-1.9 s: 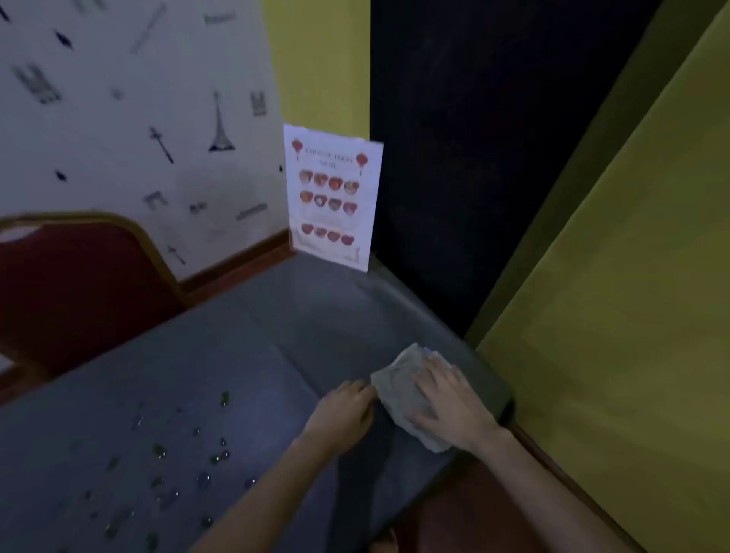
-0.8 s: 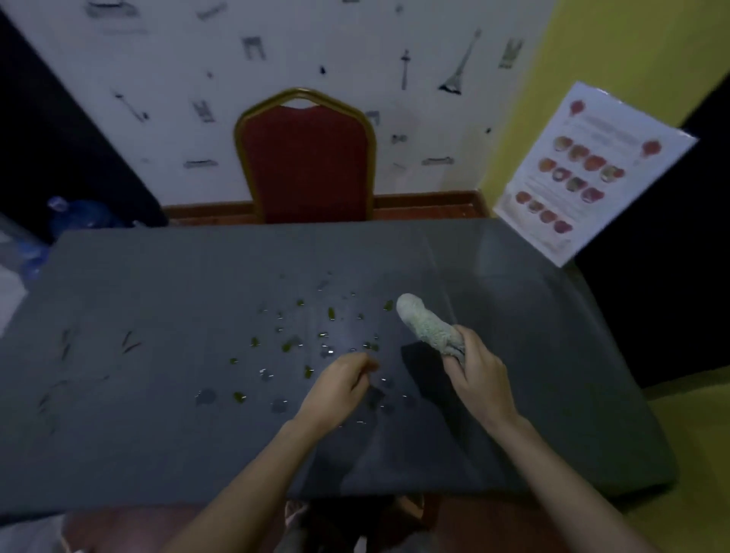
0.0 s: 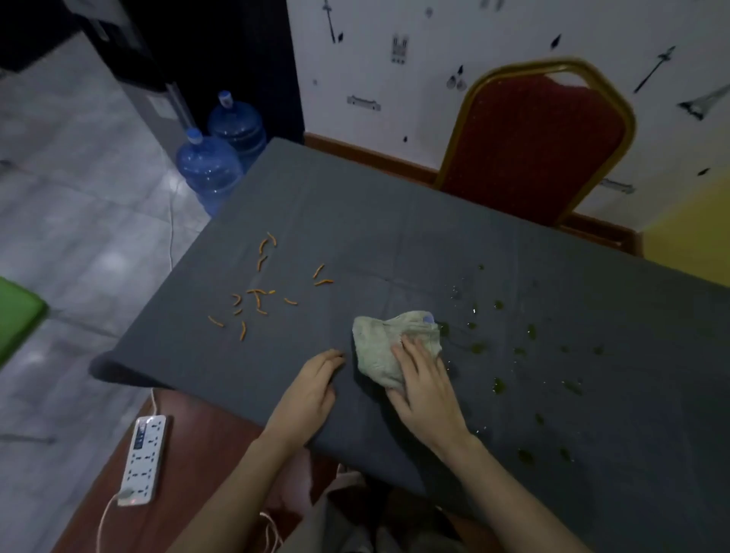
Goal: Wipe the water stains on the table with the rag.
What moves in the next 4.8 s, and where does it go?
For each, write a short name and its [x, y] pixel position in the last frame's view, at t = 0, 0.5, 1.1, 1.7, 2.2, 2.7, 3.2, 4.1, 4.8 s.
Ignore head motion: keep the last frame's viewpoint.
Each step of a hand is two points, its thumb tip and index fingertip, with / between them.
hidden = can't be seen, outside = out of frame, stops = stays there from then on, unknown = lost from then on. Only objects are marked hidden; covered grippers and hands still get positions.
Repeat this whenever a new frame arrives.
pale green rag: [396, 347] [404, 354] [502, 386] [521, 367] [428, 367] [459, 333] [535, 410] [630, 429] [599, 389]
left hand: [329, 383]/[341, 357] [327, 395]/[337, 367] [364, 369]/[364, 343] [354, 375]/[360, 343] [354, 377]/[360, 344] [355, 376]/[361, 343] [357, 375]/[358, 345] [375, 353]/[361, 327] [388, 311]/[379, 286]
right hand: [385, 384]/[396, 343] [382, 385]/[384, 348] [476, 404]/[484, 381] [508, 388]/[513, 365] [424, 397]/[413, 373] [432, 353]/[441, 328] [519, 441]/[527, 410] [605, 442]/[612, 424] [586, 409]/[594, 389]

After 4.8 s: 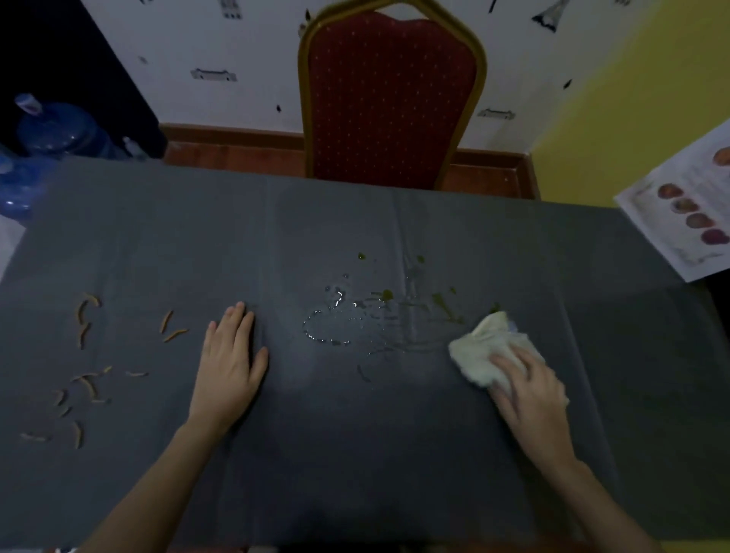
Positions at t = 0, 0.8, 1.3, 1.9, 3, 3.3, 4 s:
pale green rag: [500, 355] [514, 303] [425, 320] [364, 328] [467, 273] [351, 342] [344, 300]
left hand: [261, 346]/[248, 316] [265, 348]/[250, 317] [264, 346]/[249, 316] [264, 345]/[250, 315] [262, 347]/[247, 316] [261, 346]/[247, 317] [257, 416]/[249, 388]
right hand: [492, 380]/[496, 355] [501, 322]/[515, 307] [435, 346]/[433, 325] [367, 351]/[364, 327] [455, 284]/[456, 269] [350, 363]/[336, 347] [337, 325]/[330, 307]

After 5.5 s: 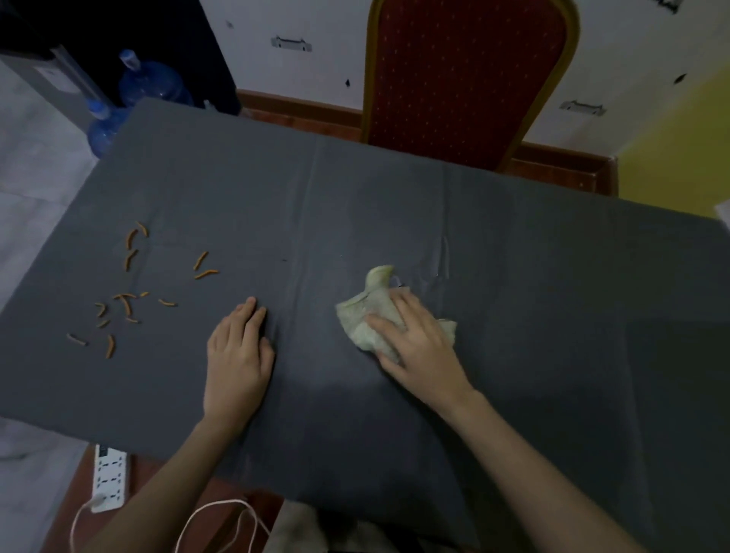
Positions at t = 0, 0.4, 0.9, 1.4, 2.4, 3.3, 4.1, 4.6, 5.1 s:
pale green rag: [388, 317] [536, 264] [322, 268] [317, 270] [404, 349] [514, 369] [404, 328] [465, 254] [444, 249]
left hand: [266, 337]/[261, 314] [263, 337]/[259, 314] [259, 346]/[260, 318] [258, 348]/[257, 320] [309, 335]/[305, 305] stops
right hand: [380, 345]/[373, 314] [519, 272]/[529, 253] [322, 291]/[314, 271] [315, 287]/[308, 271] [396, 368]/[388, 346] [495, 383]/[500, 358] [399, 349]/[394, 323] [444, 268]/[454, 247] [443, 271]/[442, 249]

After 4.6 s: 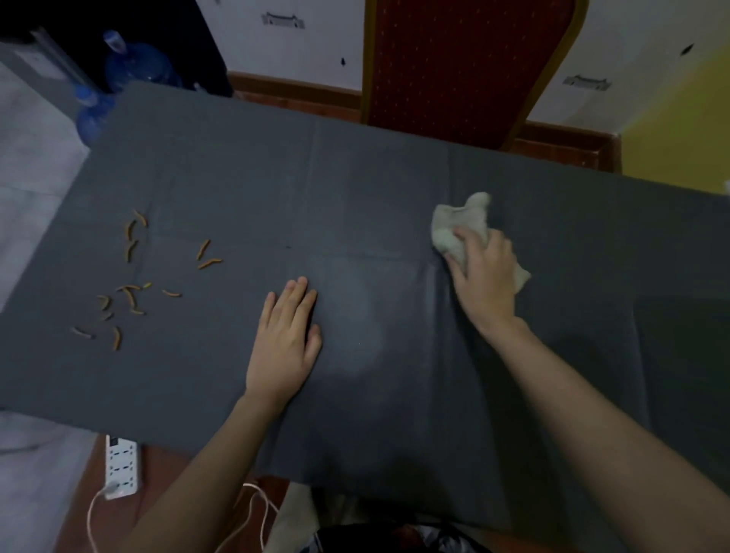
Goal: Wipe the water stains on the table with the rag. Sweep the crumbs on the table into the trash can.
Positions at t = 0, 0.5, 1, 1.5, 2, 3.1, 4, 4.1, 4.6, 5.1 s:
pale green rag: [472, 237] [450, 233] [477, 383] [535, 382] [597, 326] [336, 283] [291, 247] [274, 225] [141, 201] [143, 244]
orange stick crumbs: [135, 280] [135, 280] [135, 280] [135, 280] [135, 280] [135, 280] [135, 280] [135, 280] [130, 287] [96, 289]
left hand: [315, 324]/[311, 293] [315, 326]/[311, 294] [360, 351]/[357, 317] [413, 372]/[402, 325] [377, 371]/[383, 333] [156, 394]/[148, 366] [52, 304]/[57, 276] stops
right hand: [452, 251]/[461, 231] [450, 254]/[448, 232] [473, 408]/[465, 380] [515, 402]/[522, 378] [580, 345]/[589, 324] [330, 315]/[319, 283] [275, 261]/[287, 239] [259, 240]/[269, 217] [138, 226]/[133, 209] [145, 271]/[144, 247]

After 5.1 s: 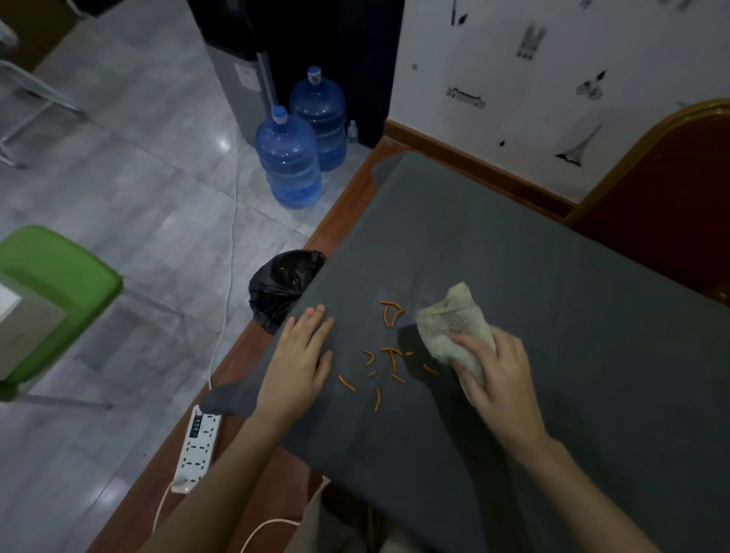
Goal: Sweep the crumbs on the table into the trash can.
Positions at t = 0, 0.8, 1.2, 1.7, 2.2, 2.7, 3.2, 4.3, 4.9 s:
pale green rag: [459, 333] [451, 326] [481, 351] [423, 395] [414, 330] [363, 414] [394, 300] [421, 273] [462, 329]
orange stick crumbs: [388, 353] [391, 352] [386, 351] [381, 352] [365, 316] [365, 310] [371, 272] [374, 281] [353, 281]
left hand: [328, 348]/[329, 320] [329, 349]/[328, 319] [330, 369]/[325, 331] [347, 397]/[326, 333] [347, 394]/[327, 331] [320, 392]/[313, 337] [313, 375]/[312, 337] [334, 340]/[317, 294] [327, 339]/[316, 294]
right hand: [458, 361]/[455, 335] [425, 330]/[438, 313] [459, 366]/[472, 343] [390, 410]/[407, 385] [392, 350]/[399, 326] [345, 438]/[339, 418] [377, 319]/[378, 296] [398, 280]/[405, 264] [426, 326]/[444, 312]

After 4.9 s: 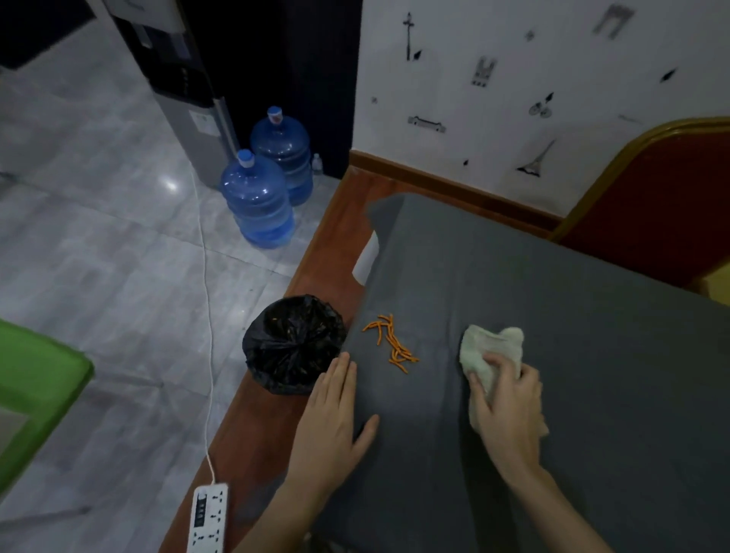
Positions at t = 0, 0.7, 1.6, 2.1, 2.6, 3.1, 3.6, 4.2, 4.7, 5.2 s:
pale green rag: [497, 367] [446, 370] [486, 373] [486, 373] [486, 373] [486, 373] [486, 373] [486, 373] [486, 373] [477, 361]
trash can with black bag: [294, 344] [294, 344] [294, 344] [294, 344] [294, 344] [287, 340] [226, 311] [230, 306] [214, 316] [253, 312]
left hand: [374, 411]/[350, 362] [372, 413]/[347, 356] [290, 383]/[298, 379] [223, 374]/[224, 376] [245, 368]/[241, 371] [252, 355]/[248, 348] [161, 323]/[157, 319] [194, 368]/[174, 349] [132, 311]/[132, 307] [194, 250]/[194, 246]
right hand: [473, 377]/[488, 359] [420, 372]/[438, 355] [372, 422]/[373, 399] [255, 363]/[258, 366] [291, 369]/[300, 379] [307, 372]/[325, 374] [277, 352]/[288, 346] [257, 366]/[279, 360] [370, 346]/[382, 325] [448, 385]/[464, 345]

